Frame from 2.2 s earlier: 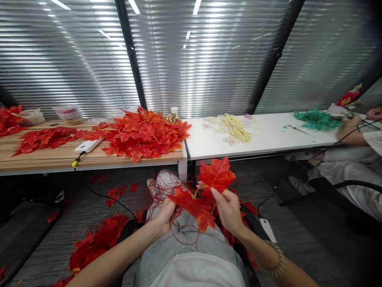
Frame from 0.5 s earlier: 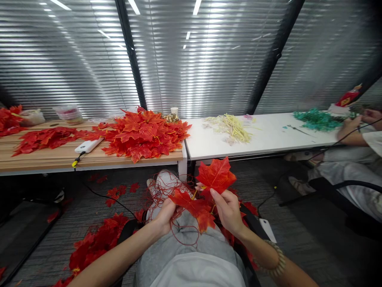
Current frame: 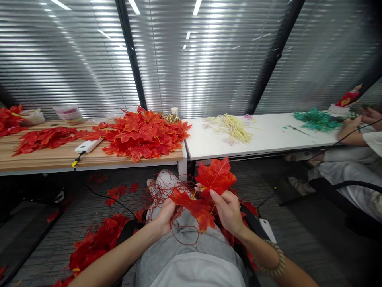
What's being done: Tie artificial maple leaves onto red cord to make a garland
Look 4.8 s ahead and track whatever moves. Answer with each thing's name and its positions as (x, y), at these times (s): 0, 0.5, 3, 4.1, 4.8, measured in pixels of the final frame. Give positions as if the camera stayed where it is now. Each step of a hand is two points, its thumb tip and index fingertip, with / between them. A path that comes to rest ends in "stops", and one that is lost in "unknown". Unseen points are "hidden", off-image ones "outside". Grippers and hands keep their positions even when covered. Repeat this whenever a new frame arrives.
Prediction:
red artificial maple leaf sprig: (204, 193) (204, 193) (222, 191) (229, 198) (210, 193)
thin red cord: (171, 209) (171, 209) (172, 203) (172, 199) (153, 191)
left hand: (185, 200)/(178, 203) (185, 201)/(178, 204) (179, 192)/(178, 198) (174, 188)/(173, 194) (141, 181)/(144, 187)
right hand: (211, 193)/(202, 193) (211, 193)/(201, 194) (233, 195)/(226, 207) (244, 206)/(235, 214) (229, 184)/(226, 192)

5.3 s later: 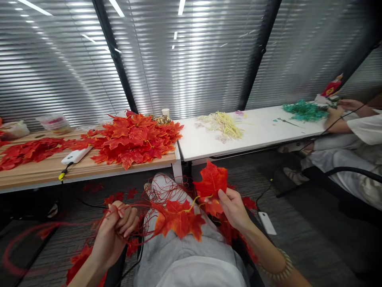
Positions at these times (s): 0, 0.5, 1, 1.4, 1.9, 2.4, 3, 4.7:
red artificial maple leaf sprig: (196, 201) (192, 199) (198, 220) (197, 207) (194, 209) (186, 201) (210, 207) (208, 234)
thin red cord: (140, 214) (155, 198) (158, 199) (161, 196) (159, 201) (161, 200) (156, 203) (165, 199)
left hand: (116, 199)/(118, 217) (141, 189)/(145, 197) (145, 188)/(148, 196) (160, 193)/(160, 206) (157, 194)/(162, 201) (162, 197)/(164, 204) (135, 194)/(138, 200) (167, 214)/(173, 205)
right hand: (217, 191)/(210, 197) (208, 186)/(188, 193) (220, 210)/(206, 219) (197, 203)/(188, 206) (195, 209)/(188, 207) (199, 190)/(197, 189) (214, 197)/(222, 205) (200, 230)/(192, 231)

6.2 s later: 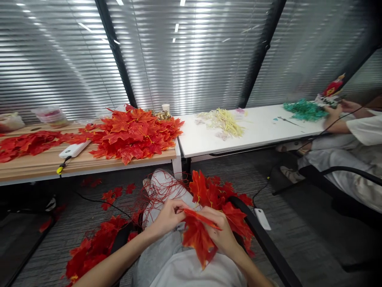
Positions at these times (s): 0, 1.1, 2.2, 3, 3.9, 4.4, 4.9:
red artificial maple leaf sprig: (200, 225) (258, 202) hidden (201, 219) (202, 221) (202, 222) (202, 227)
thin red cord: (161, 198) (160, 198) (169, 193) (162, 201) stops
left hand: (195, 214)/(194, 217) (179, 153)/(176, 159) (183, 201)/(182, 209) (189, 217)/(190, 216) (193, 221)/(194, 225) (193, 223)/(191, 230) (191, 228)/(188, 236)
right hand: (199, 219)/(190, 219) (256, 198)/(261, 187) unknown

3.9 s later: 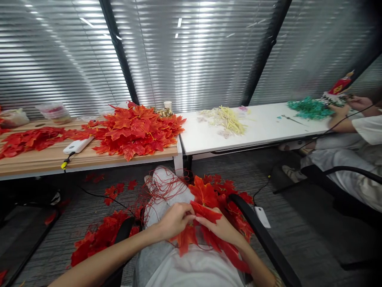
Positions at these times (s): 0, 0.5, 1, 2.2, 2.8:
red artificial maple leaf sprig: (203, 217) (203, 218) (203, 222) (270, 187) (276, 189)
left hand: (194, 217)/(194, 221) (193, 219)/(192, 225) (191, 224)/(189, 230) (155, 175)/(152, 184) (149, 159)/(147, 164)
right hand: (198, 218)/(194, 217) (197, 220)/(200, 227) (200, 227)/(204, 232) (258, 183)/(259, 180) (266, 184)/(266, 181)

